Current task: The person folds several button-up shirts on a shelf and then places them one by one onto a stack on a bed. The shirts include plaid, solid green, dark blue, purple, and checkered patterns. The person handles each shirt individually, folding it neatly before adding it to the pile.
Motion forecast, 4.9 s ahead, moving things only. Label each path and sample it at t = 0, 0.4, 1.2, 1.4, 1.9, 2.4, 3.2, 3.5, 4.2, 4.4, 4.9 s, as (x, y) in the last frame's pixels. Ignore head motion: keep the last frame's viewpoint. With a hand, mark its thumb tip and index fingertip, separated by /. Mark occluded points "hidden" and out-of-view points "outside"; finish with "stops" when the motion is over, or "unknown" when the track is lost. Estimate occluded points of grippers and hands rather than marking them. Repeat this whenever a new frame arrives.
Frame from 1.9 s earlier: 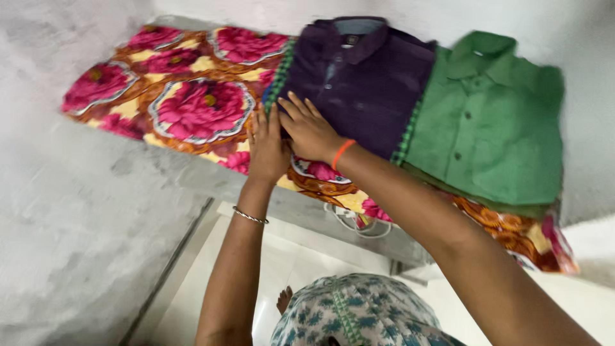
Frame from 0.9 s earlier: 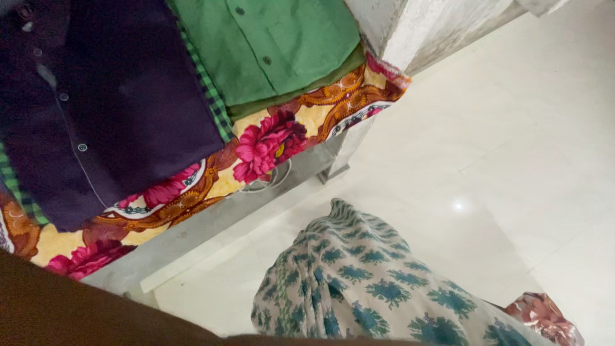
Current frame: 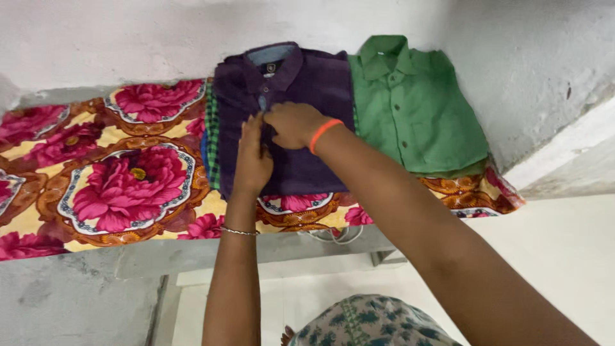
purple button-up shirt: (293, 96) (293, 96) (286, 116) (286, 115) (285, 136) (286, 149) (288, 168) (289, 162) (288, 171) (286, 172) (281, 177)
left hand: (262, 148)/(258, 113) (267, 165)/(242, 144) (247, 166)/(233, 164) (242, 168)/(222, 169) (238, 181)/(216, 154) (237, 186)/(214, 161) (229, 153)/(218, 152) (238, 157)/(225, 151) (229, 148)/(233, 153) (230, 145)/(229, 143) (221, 147)/(225, 146)
right hand: (277, 141)/(269, 121) (310, 184)/(302, 138) (339, 180)/(334, 162) (354, 177)/(349, 151) (343, 174)/(361, 144) (349, 178)/(362, 146) (337, 142)/(336, 136) (339, 141)/(338, 132) (339, 138)/(335, 135) (333, 129)/(325, 129) (323, 132)/(320, 118)

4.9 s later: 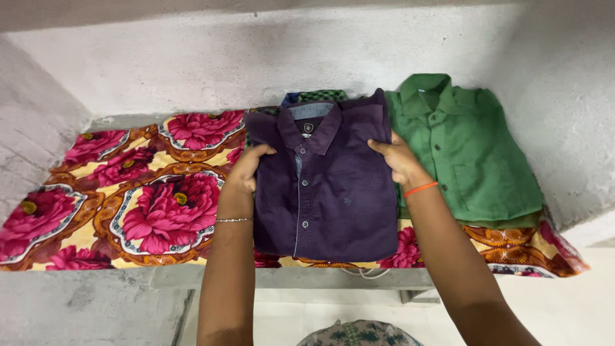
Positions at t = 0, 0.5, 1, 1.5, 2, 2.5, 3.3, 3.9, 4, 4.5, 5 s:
purple button-up shirt: (325, 183) (323, 193) (258, 297) outside outside outside outside outside outside outside outside
left hand: (273, 151)/(276, 150) (247, 157)/(253, 145) (146, 307)/(154, 267) outside outside outside outside outside outside outside outside
right hand: (369, 142)/(367, 129) (373, 143)/(374, 126) (322, 201)/(320, 160) outside outside outside outside outside outside outside outside

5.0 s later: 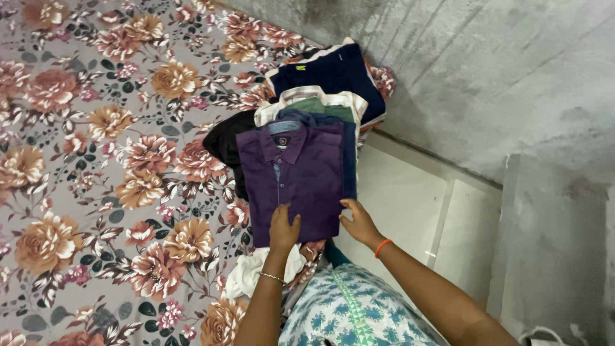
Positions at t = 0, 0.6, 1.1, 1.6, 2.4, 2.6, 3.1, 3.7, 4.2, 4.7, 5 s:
left hand: (298, 216)/(288, 204) (402, 240)/(408, 212) (580, 306)/outside outside outside outside outside outside outside outside outside
right hand: (340, 217)/(342, 202) (412, 247)/(419, 220) (584, 309)/outside outside outside outside outside outside outside outside outside

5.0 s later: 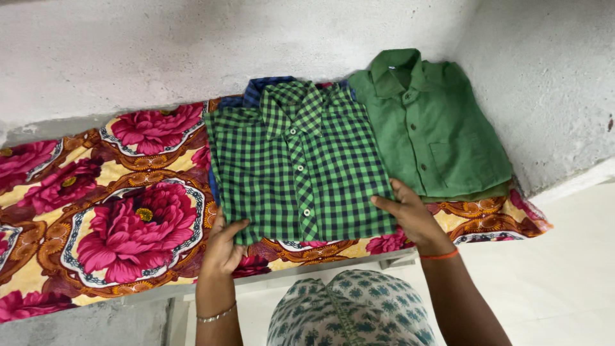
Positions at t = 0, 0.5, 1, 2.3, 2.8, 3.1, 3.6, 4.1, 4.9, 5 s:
green checkered shirt: (301, 168) (320, 181) (331, 186) (306, 204) (297, 213) (296, 232) outside outside hidden hidden
left hand: (247, 222)/(237, 197) (250, 197)/(245, 191) (263, 159)/(260, 161) (247, 168)/(244, 165) (227, 193)/(224, 178) (205, 259)/(199, 234) outside unknown
right hand: (373, 199)/(372, 183) (398, 179)/(404, 167) (391, 150)/(400, 149) (339, 153)/(353, 148) (347, 166)/(345, 154) (365, 186)/(362, 168) (332, 329)/(317, 301) outside unknown

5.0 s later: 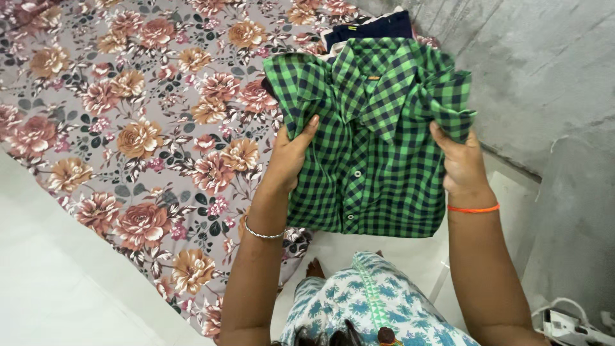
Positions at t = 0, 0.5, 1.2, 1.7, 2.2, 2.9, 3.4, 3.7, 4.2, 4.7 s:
green checkered shirt: (367, 139) (302, 129) (264, 111) (265, 108) (267, 114) (267, 103) (267, 103) (267, 103) hidden hidden
left hand: (314, 122)/(316, 119) (262, 115)/(259, 114) (235, 104)/(236, 105) (238, 105)/(225, 103) (237, 150)/(234, 154) (258, 146)/(242, 137) (311, 152)/(299, 135) (367, 165)/(362, 143) (533, 219)/(547, 189) outside
right hand: (434, 127)/(439, 111) (336, 101)/(334, 94) (288, 102)/(287, 99) (294, 103)/(298, 103) (295, 139)/(301, 134) (297, 149)/(303, 137) (337, 156)/(348, 142) (385, 177)/(398, 165) (535, 223)/(564, 209) outside

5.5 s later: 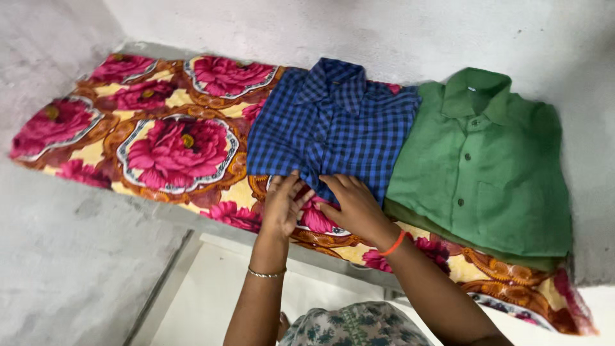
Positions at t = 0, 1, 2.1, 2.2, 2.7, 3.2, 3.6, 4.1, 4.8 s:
blue checkered shirt: (332, 130) (347, 126) (355, 137) (355, 137) (368, 130) (370, 133) (370, 136) (349, 141) (326, 132)
left hand: (294, 175)/(292, 171) (328, 177)/(324, 160) (267, 148)/(265, 134) (265, 136)/(267, 130) (305, 93)/(310, 103) (334, 74)/(315, 81) (334, 87)/(328, 84) (319, 90)/(319, 88) (280, 106)/(272, 86)
right hand: (318, 206)/(321, 177) (398, 181)/(376, 172) (399, 174)/(399, 155) (408, 166)/(407, 149) (450, 115)/(438, 109) (438, 99)/(427, 103) (412, 113)/(413, 107) (393, 121)/(393, 115) (390, 126)/(388, 118)

